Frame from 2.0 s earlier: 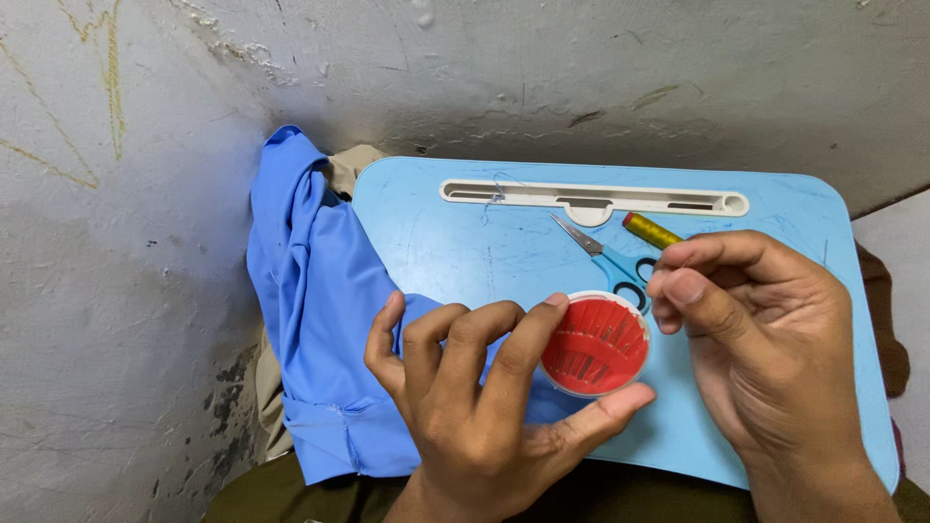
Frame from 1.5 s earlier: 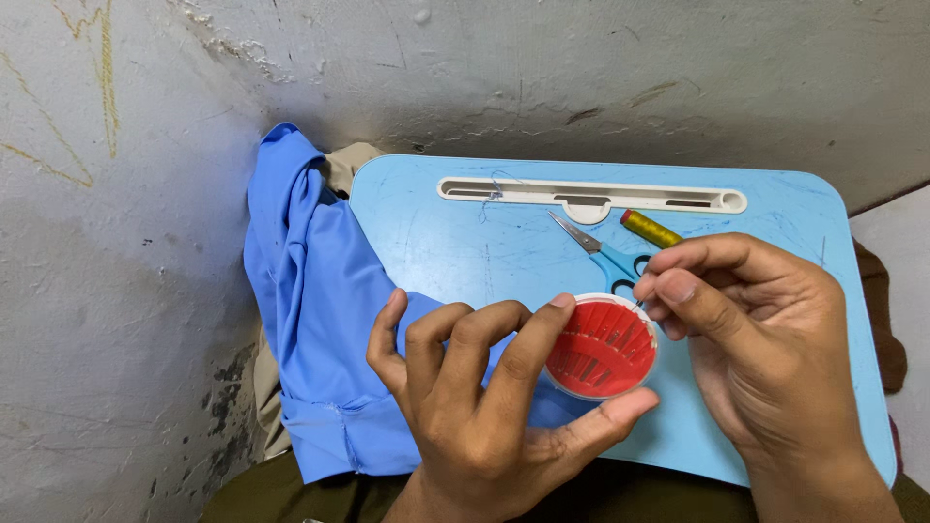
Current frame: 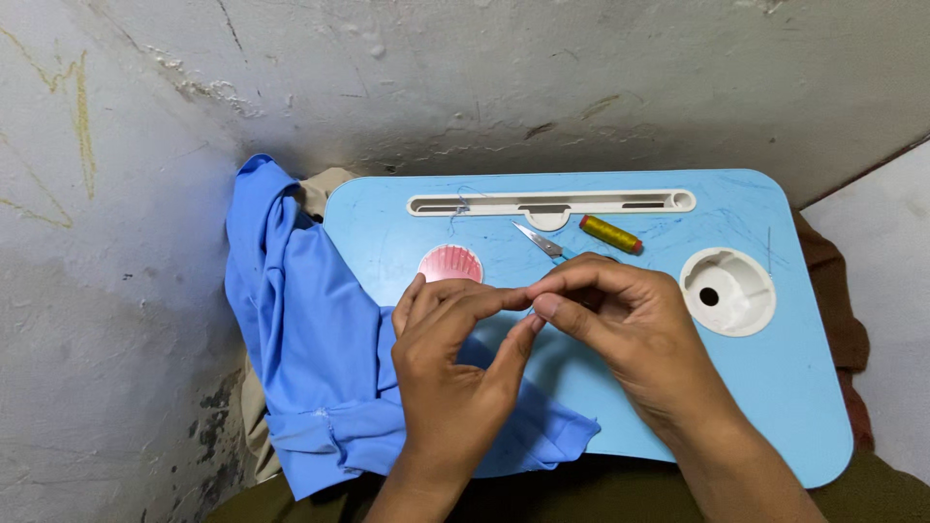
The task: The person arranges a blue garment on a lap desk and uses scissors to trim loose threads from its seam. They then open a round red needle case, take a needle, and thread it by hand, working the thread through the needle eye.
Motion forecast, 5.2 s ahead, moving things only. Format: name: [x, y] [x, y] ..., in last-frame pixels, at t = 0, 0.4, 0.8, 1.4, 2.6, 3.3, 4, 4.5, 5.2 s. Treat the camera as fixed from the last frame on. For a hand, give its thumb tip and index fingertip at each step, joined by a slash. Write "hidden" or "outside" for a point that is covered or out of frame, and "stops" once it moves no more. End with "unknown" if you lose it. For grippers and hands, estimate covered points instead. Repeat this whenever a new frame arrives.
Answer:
yellow thread spool: [612, 234] [612, 234] [609, 236] [582, 280] [579, 288] [528, 303] [540, 340] [518, 318] [518, 318]
left hand: [541, 319]/[526, 299] [513, 312]/[501, 290] [507, 299]/[502, 289] [551, 303]/[555, 285] [532, 301]/[537, 283] [499, 294]/[503, 282] [516, 333]/[515, 330] [572, 328]/[571, 316] [563, 327]/[565, 311]
right hand: [547, 307]/[536, 297] [573, 277]/[564, 247] [611, 258]/[630, 234] [622, 273]/[594, 269] [609, 341]/[546, 271] [638, 239]/[625, 225] [676, 215]/[675, 194] [582, 296]/[573, 264] [597, 297]/[575, 285]

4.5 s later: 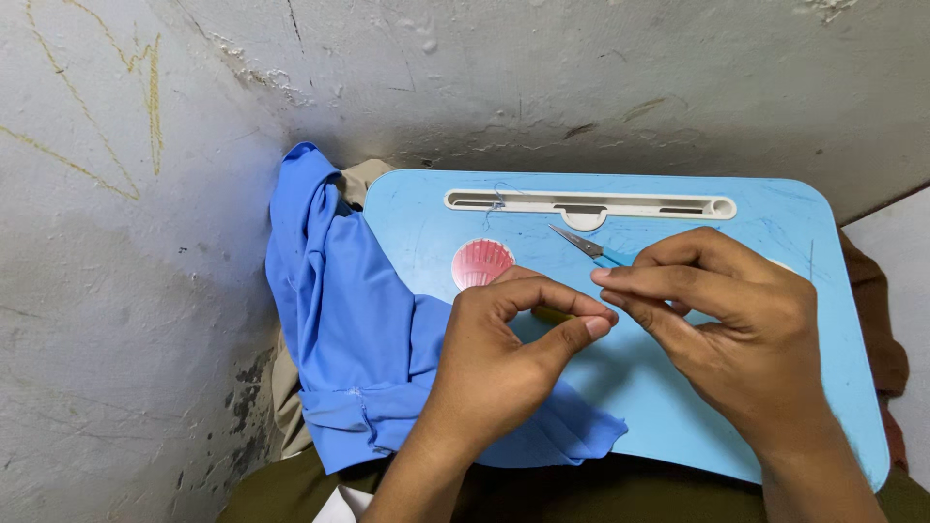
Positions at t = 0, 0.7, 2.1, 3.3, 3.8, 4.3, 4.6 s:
sewing needle: hidden hidden hidden [616, 331] [627, 343] stops
left hand: [602, 327]/[602, 315] [594, 324]/[598, 309] [605, 329]/[600, 319] [608, 356]/[601, 326] [621, 368]/[611, 338] stops
right hand: [614, 296]/[608, 263] [629, 298]/[607, 285] [627, 300]/[612, 292] [648, 341]/[648, 312] [645, 350]/[646, 325] [645, 350]/[652, 326] [646, 354]/[653, 330]

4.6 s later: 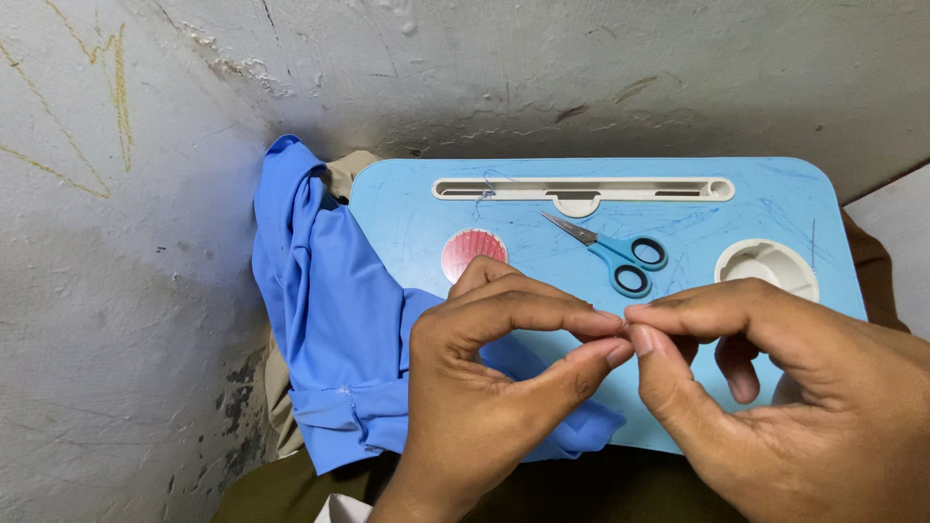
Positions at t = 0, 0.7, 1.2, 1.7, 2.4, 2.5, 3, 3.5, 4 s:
left hand: [617, 354]/[606, 325] [616, 350]/[604, 321] [615, 350]/[607, 324] [616, 350]/[607, 324] [613, 351]/[605, 325] [610, 351]/[602, 325] [612, 352]/[604, 326] [605, 347]/[604, 321] [607, 338]/[608, 317]
right hand: [642, 343]/[648, 319] [639, 340]/[646, 315] [636, 341]/[643, 315] [635, 336]/[642, 311] [639, 323]/[646, 302] [636, 324]/[647, 301] [637, 323]/[644, 303] [632, 327]/[641, 310] [640, 329]/[636, 308]

